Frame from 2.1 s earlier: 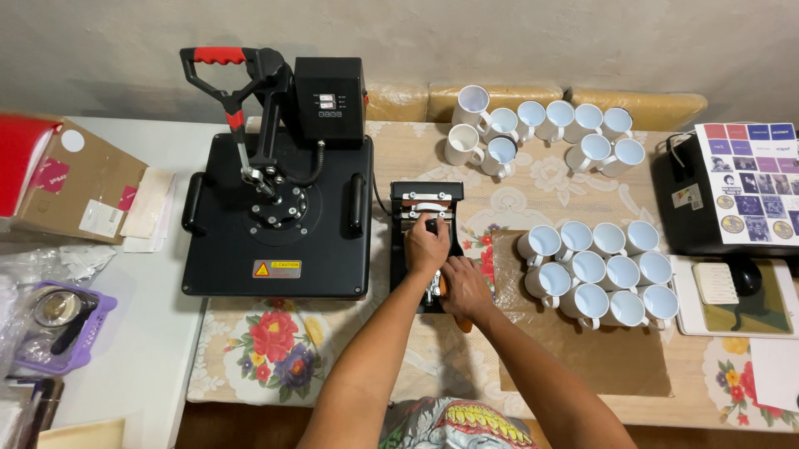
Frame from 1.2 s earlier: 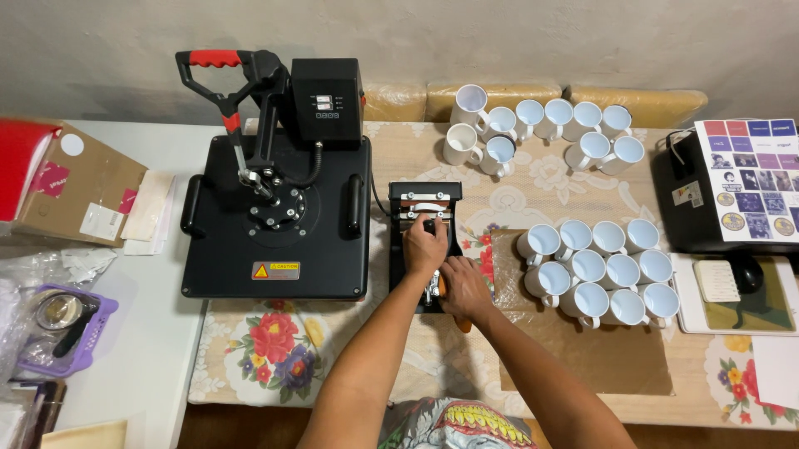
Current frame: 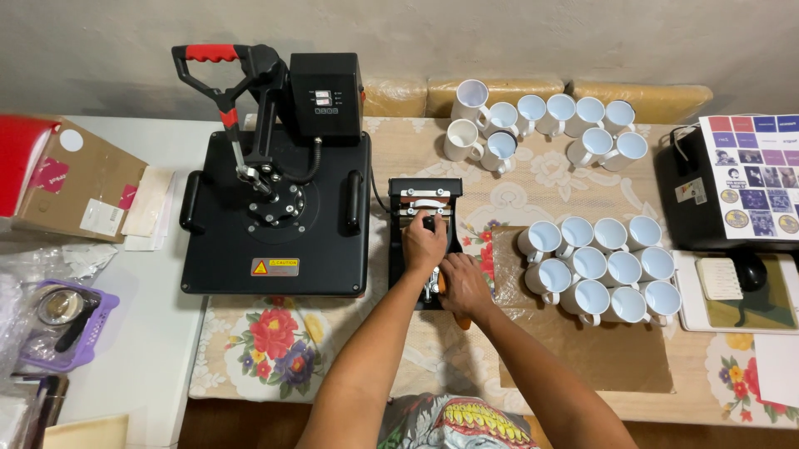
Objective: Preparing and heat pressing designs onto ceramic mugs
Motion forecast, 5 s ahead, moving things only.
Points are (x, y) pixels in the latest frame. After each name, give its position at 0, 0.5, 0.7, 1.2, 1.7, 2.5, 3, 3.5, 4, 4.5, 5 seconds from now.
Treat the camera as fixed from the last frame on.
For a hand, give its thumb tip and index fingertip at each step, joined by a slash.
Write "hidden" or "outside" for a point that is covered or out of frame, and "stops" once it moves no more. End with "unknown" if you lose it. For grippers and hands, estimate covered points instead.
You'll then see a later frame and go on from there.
black mug press lever: (428, 224) (429, 225) (429, 225) (428, 224) (429, 224) (429, 224) (429, 224) (429, 224) (430, 225) (447, 319) (430, 332)
orange cloth: (453, 308) (453, 308) (453, 308) (452, 308) (452, 308) (453, 308) (450, 304) (450, 301) (450, 302) (456, 291) (465, 213)
left hand: (439, 215)/(435, 231) (437, 214)/(433, 231) (438, 214)/(434, 230) (438, 214)/(434, 231) (436, 214)/(433, 229) (438, 214)/(434, 231) (434, 214)/(430, 228) (435, 212)/(430, 227) (433, 213)/(429, 228) (442, 330)/(450, 334) (435, 358)/(447, 344)
right hand: (442, 296)/(440, 270) (441, 296)/(440, 270) (442, 296)/(440, 270) (442, 296)/(440, 270) (441, 296)/(440, 270) (441, 296)/(441, 271) (441, 296)/(440, 271) (444, 295)/(440, 268) (444, 295)/(441, 272) (447, 291)/(451, 268) (481, 208)/(481, 204)

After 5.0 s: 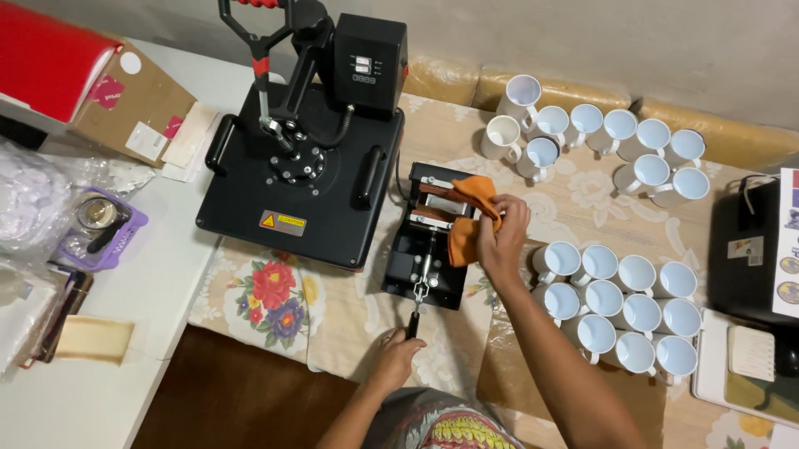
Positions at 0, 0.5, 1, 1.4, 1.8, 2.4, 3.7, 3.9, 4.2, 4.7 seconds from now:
orange cloth: (472, 218) (443, 223) (474, 235) (503, 324) (511, 360) (481, 328) (615, 410) (618, 412) (607, 430) (561, 390)
white ceramic mug: (442, 205) (452, 209) (461, 214) (501, 304) (512, 347) (516, 294) (671, 410) stops
brown protective wrap sheet: hidden hidden hidden (479, 269) (486, 280) (474, 286) (469, 293) (467, 296) (471, 297) (490, 326)
left hand: (412, 353)/(428, 343) (415, 354)/(422, 351) (418, 358)/(418, 356) (464, 360)/(463, 346) (487, 338)/(487, 312) (461, 345)/(461, 338) (464, 341)/(458, 325) (465, 342)/(458, 326) (470, 342)/(463, 327) (500, 370)/(496, 372)
right hand: (490, 217)/(491, 213) (442, 214)/(441, 193) (486, 232)/(486, 219) (520, 329)/(522, 317) (520, 378)/(528, 367) (512, 330)/(516, 325) (650, 442)/(665, 437) (645, 445)/(656, 445) outside (564, 395)/(584, 393)

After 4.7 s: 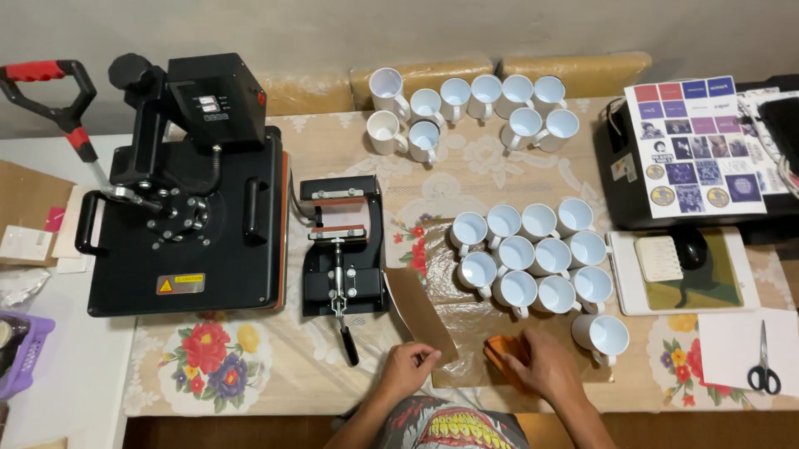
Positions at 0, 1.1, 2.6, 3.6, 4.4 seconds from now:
orange cloth: (506, 350) (532, 358) stops
white ceramic mug: (521, 127) (519, 124) (409, 336) (398, 354) (395, 360)
brown protective wrap sheet: (419, 314) (424, 333) (404, 360) (417, 335) (419, 349)
left hand: (438, 353)/(437, 357) (408, 361)/(401, 356) (402, 365)/(390, 358) (403, 333)/(390, 314) (396, 353)/(398, 321)
right hand: (501, 356)/(520, 347) (502, 141)/(511, 139) (411, 330)/(421, 319) (411, 348)/(425, 338) (413, 357)/(417, 350)

